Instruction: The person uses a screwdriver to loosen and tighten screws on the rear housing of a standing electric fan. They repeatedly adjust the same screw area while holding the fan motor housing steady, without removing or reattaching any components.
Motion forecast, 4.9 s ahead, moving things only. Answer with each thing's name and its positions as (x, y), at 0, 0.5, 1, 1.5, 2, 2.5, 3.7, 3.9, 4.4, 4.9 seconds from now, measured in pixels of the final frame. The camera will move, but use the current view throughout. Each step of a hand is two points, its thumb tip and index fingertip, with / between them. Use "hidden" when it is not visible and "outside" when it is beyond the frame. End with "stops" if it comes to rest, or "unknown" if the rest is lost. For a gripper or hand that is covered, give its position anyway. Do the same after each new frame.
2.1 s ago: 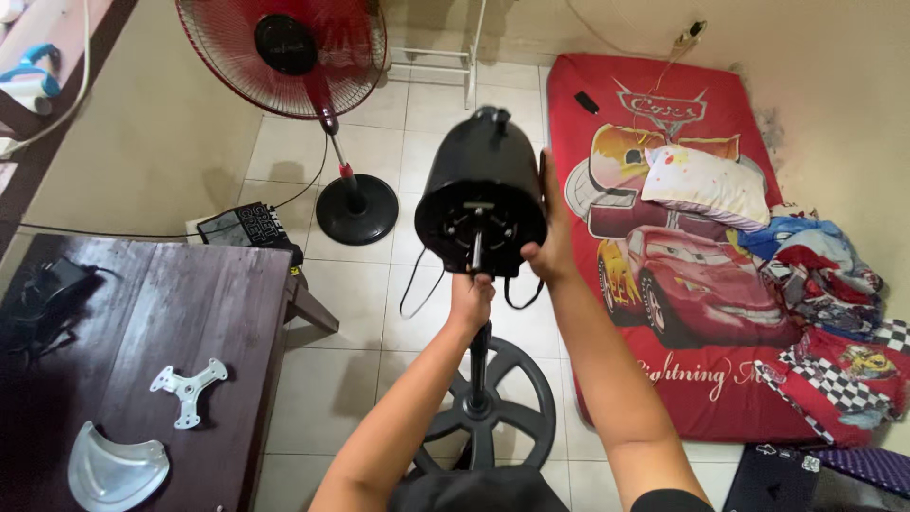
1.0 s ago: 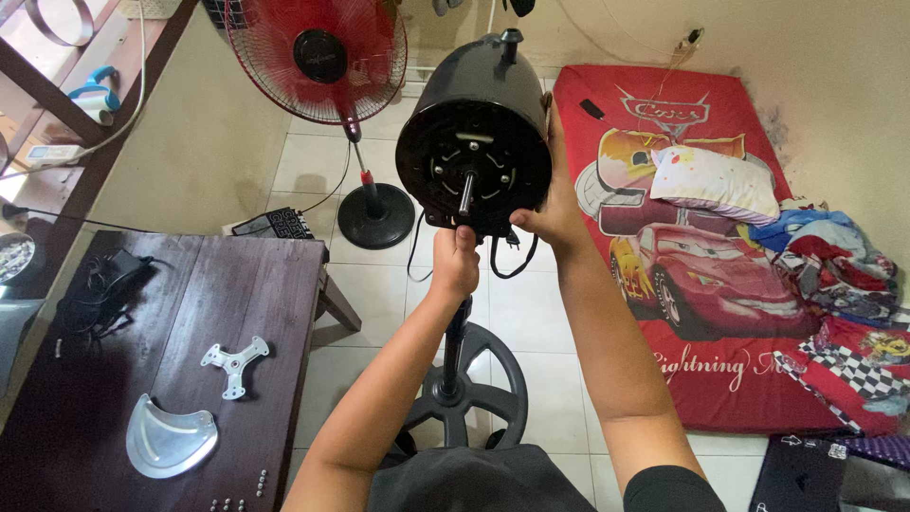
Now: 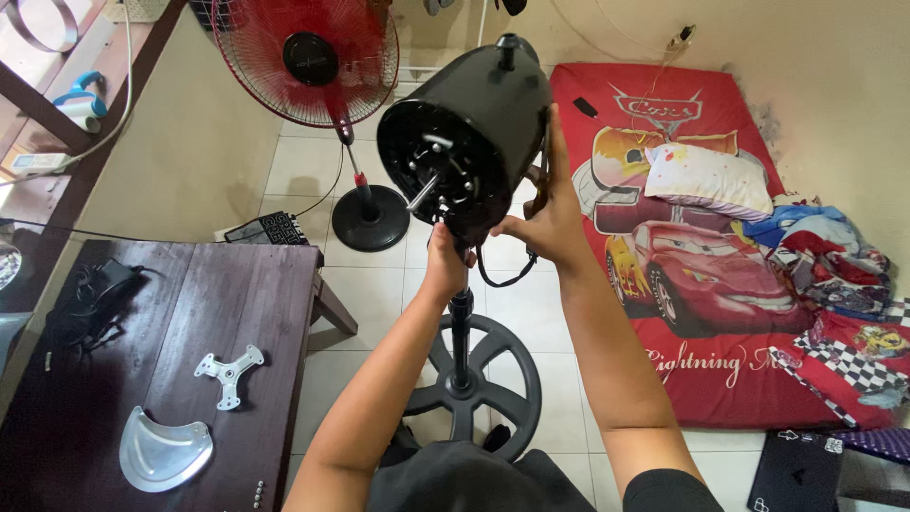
black standing fan without blades: (464, 139) (464, 142) (470, 151) (463, 147) (462, 148) (471, 160) (475, 161) (480, 161) (502, 172) (497, 167)
small screwdriver: (543, 168) (547, 170) (551, 173) (545, 172) (547, 175) (548, 191) hidden hidden hidden hidden
left hand: (434, 225)/(473, 223) (434, 227)/(481, 234) (463, 257)/(488, 242) (448, 248)/(479, 237) (444, 247)/(481, 236) (463, 245)/(481, 242) (439, 252)/(498, 247) (447, 256)/(500, 249) (504, 282)/(506, 259) (502, 275)/(499, 239)
right hand: (493, 239)/(557, 110) (491, 210)/(556, 112) (499, 215)/(559, 121) (496, 222)/(556, 117) (485, 248)/(557, 113) (498, 263)/(562, 145) (494, 254)/(567, 158) (494, 250)/(574, 160) (503, 250)/(593, 172) (497, 245)/(588, 164)

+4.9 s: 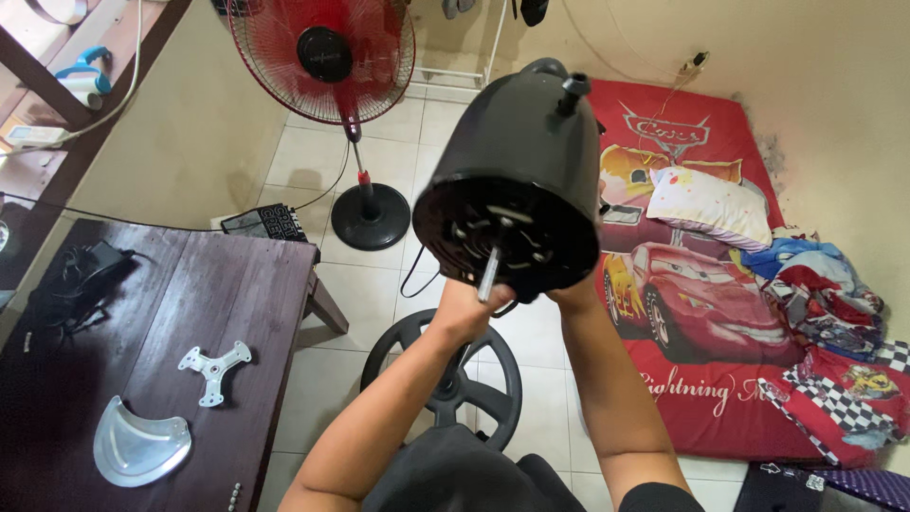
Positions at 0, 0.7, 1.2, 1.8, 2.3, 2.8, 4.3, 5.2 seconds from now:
black standing fan without blades: (510, 185) (472, 167) (482, 173) (492, 170) (500, 167) (493, 185) (479, 251) (481, 261)
small screwdriver: hidden (504, 255) (499, 267) (542, 257) (555, 247) hidden hidden (527, 301)
left hand: (508, 296)/(506, 257) (400, 238)/(470, 214) (409, 238)/(487, 237) (426, 258)/(507, 258) (471, 252)/(492, 240) (496, 265)/(495, 254) (480, 315)/(483, 304) (451, 320)/(455, 314)
right hand: (504, 265)/(603, 191) (447, 271)/(531, 205) (445, 266)/(539, 208) (479, 276)/(570, 191) (499, 282)/(584, 171) (516, 285)/(552, 196) (502, 295)/(512, 260) (513, 306)/(513, 298)

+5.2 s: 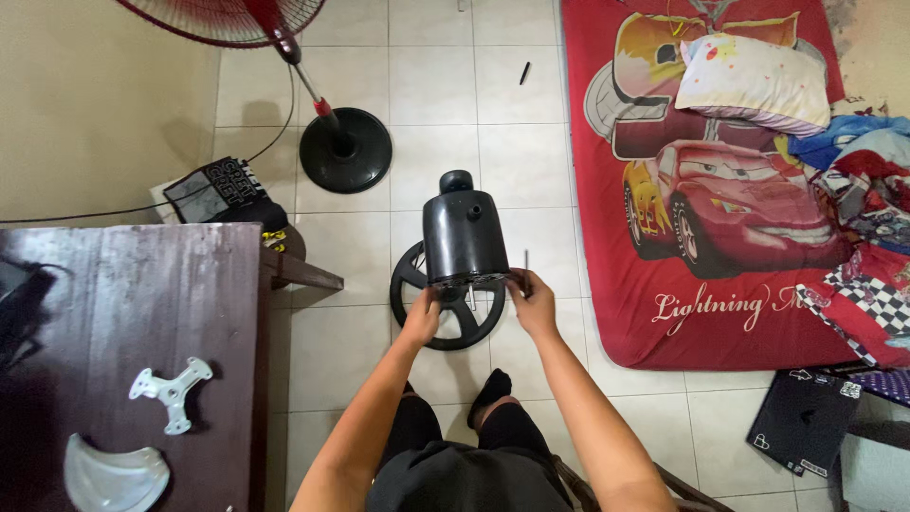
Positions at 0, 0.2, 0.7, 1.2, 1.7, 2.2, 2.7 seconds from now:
small screwdriver: (526, 274) (528, 295) (491, 361) (427, 420) (451, 396) (454, 412) (479, 389)
left hand: (439, 299)/(443, 289) (417, 329)/(423, 321) (417, 347)/(419, 316) (392, 393)/(411, 334) (410, 394)/(430, 357) (436, 399)/(438, 397) (442, 399)/(444, 402)
right hand: (510, 282)/(510, 271) (514, 304)/(509, 297) (477, 373)/(470, 363) (409, 428)/(407, 411) (431, 404)/(431, 397) (447, 423)/(445, 413) (455, 413)/(480, 413)

